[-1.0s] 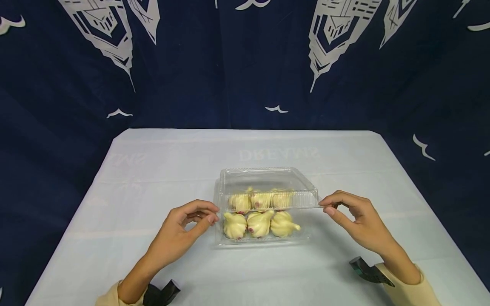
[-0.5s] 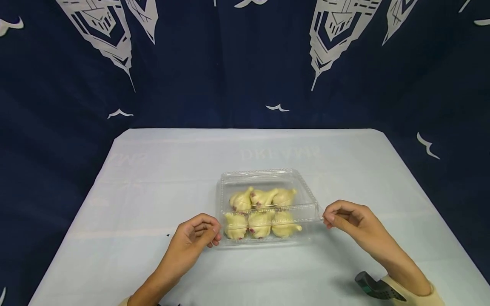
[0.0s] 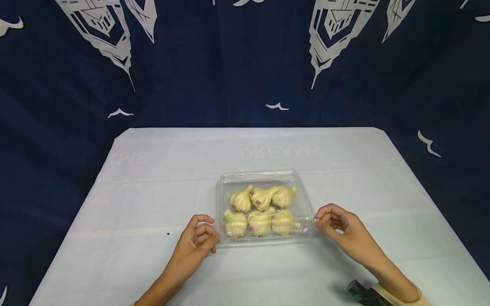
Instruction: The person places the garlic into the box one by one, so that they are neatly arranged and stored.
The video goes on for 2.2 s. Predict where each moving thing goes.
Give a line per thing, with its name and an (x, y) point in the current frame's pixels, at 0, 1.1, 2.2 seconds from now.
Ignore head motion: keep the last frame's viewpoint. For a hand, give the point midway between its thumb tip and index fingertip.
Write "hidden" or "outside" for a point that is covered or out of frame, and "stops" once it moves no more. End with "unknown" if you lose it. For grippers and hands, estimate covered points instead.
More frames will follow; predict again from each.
left hand: (222, 228) (225, 234) (230, 242)
right hand: (321, 221) (315, 226) (314, 235)

